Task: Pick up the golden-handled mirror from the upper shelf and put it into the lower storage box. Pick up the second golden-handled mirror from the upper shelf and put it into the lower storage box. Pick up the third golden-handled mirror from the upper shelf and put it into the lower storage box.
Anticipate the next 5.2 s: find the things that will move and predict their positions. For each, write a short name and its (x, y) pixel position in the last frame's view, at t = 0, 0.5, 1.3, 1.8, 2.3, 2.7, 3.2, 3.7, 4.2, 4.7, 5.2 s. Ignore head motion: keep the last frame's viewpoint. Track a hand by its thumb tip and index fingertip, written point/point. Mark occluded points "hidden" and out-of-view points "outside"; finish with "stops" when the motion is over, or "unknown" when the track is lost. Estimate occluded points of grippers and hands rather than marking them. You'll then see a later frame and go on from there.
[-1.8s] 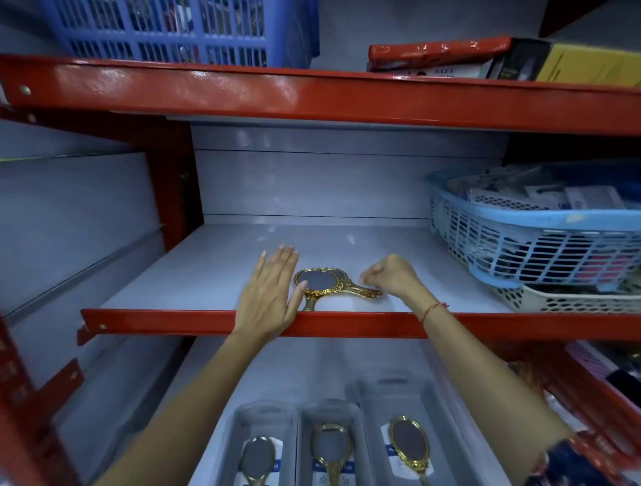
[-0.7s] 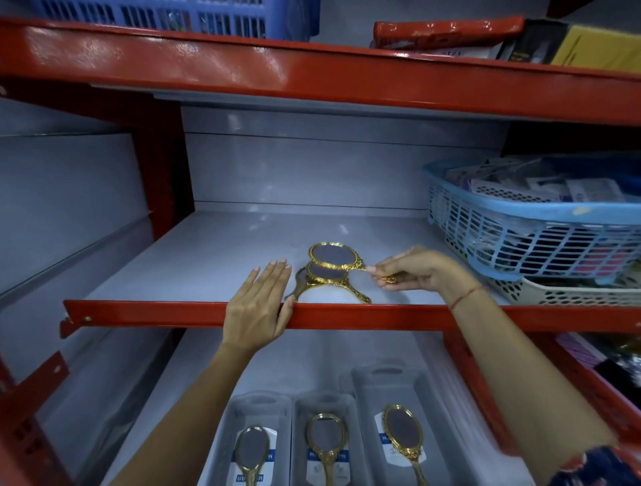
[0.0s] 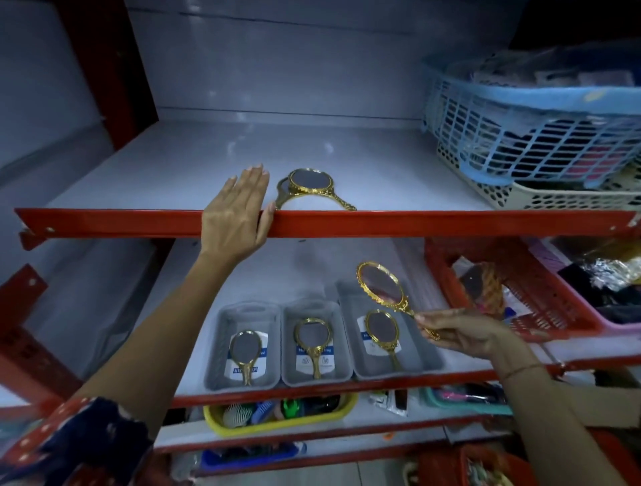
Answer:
golden oval hand mirror: (391, 295) (378, 331) stops
golden round ornate hand mirror: (319, 186) (319, 186) (319, 186) (319, 185) (333, 167) (348, 255) (317, 335) (311, 343) stops
small golden hand mirror: (283, 192) (283, 192) (283, 192) (283, 192) (283, 192) (283, 192) (283, 192) (283, 192) (283, 192) (278, 185) (267, 186)
left hand: (267, 196)/(260, 168) (266, 196)/(261, 173) (266, 194)/(259, 174) (266, 194)/(261, 171) (263, 194)/(261, 172) (263, 193)/(261, 173) (263, 192)/(263, 170) (263, 193)/(263, 171) (224, 186)/(206, 155) (207, 188)/(196, 166) (207, 190)/(201, 168)
right hand: (419, 326)/(415, 321) (385, 345)/(399, 355) (366, 213)/(363, 208) (330, 205)/(343, 199) (353, 193)/(347, 187) (381, 296)/(369, 283) (329, 355)/(331, 352) (331, 355)/(337, 349) (307, 234)/(303, 226) (269, 198)/(292, 194) (277, 208)/(282, 203)

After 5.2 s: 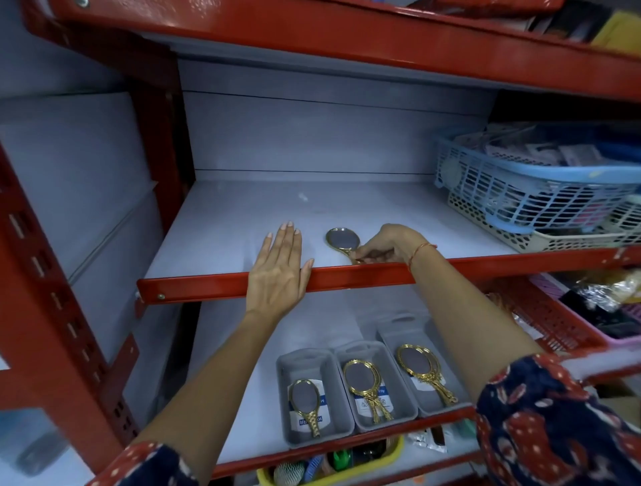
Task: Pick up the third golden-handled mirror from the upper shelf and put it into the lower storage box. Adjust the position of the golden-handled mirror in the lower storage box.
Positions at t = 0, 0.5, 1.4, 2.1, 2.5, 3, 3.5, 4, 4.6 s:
small golden hand mirror: (346, 243) (338, 247) (353, 344) (308, 404) (308, 403) (302, 394) (308, 403) stops
left hand: (307, 252)/(289, 231) (307, 254)/(288, 239) (314, 365)/(311, 348) (282, 382)/(305, 393) (283, 378)/(306, 399) (317, 375)/(331, 386) (355, 371)/(360, 386) (348, 367)/(363, 389) (405, 346)/(416, 359)
right hand: (354, 262)/(362, 258) (344, 257)/(360, 257) (375, 373)/(369, 363) (326, 411)/(323, 420) (326, 413)/(323, 416) (370, 376)/(366, 386) (386, 390)/(380, 393) (372, 388)/(371, 392) (420, 357)/(421, 361)

